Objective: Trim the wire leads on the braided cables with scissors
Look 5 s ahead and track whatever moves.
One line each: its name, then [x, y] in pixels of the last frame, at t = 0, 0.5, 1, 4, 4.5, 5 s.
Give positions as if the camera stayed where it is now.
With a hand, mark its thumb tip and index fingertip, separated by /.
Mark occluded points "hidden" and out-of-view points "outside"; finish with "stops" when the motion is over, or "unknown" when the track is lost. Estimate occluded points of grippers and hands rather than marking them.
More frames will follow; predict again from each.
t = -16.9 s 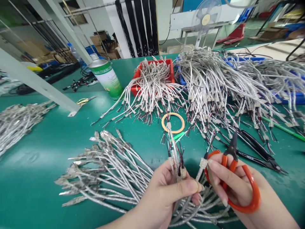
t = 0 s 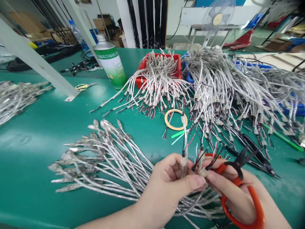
orange-handled scissors: [236, 181] [237, 180] [234, 182] hidden hidden [226, 184]
small bunch of silver braided cables: [187, 170] [175, 165] [175, 169] [172, 169] [174, 168] [175, 169]
single silver braided cable: [203, 177] [200, 178] [205, 189] [201, 194] stops
left hand: [211, 179]/[189, 177] [194, 165]/[182, 165] [210, 176]/[201, 177] [203, 170]/[194, 175] [203, 172]/[193, 176] [203, 168]/[195, 179]
right hand: [204, 171]/[200, 167] [206, 171]/[207, 173] [203, 184]/[208, 183] unknown

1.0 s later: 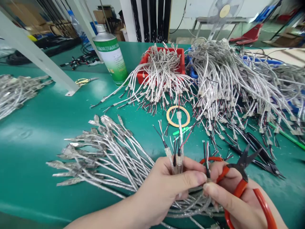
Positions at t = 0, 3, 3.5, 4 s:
orange-handled scissors: [240, 181] hidden hidden [231, 184]
single silver braided cable: [208, 188] [204, 194] stops
left hand: [214, 175]/[203, 176] [207, 168]/[197, 173] [206, 170]/[196, 174] [207, 167]/[197, 178]

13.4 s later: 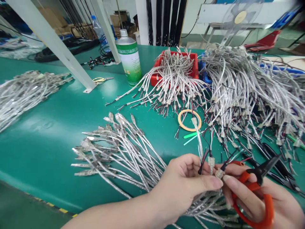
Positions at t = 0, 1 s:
orange-handled scissors: [251, 186] [235, 188]
small bunch of silver braided cables: [206, 170] [187, 161]
single silver braided cable: [217, 179] [212, 189]
left hand: [241, 191]/[212, 176] [220, 164]/[207, 169]
right hand: [219, 181]/[215, 172] [214, 185]/[205, 194]

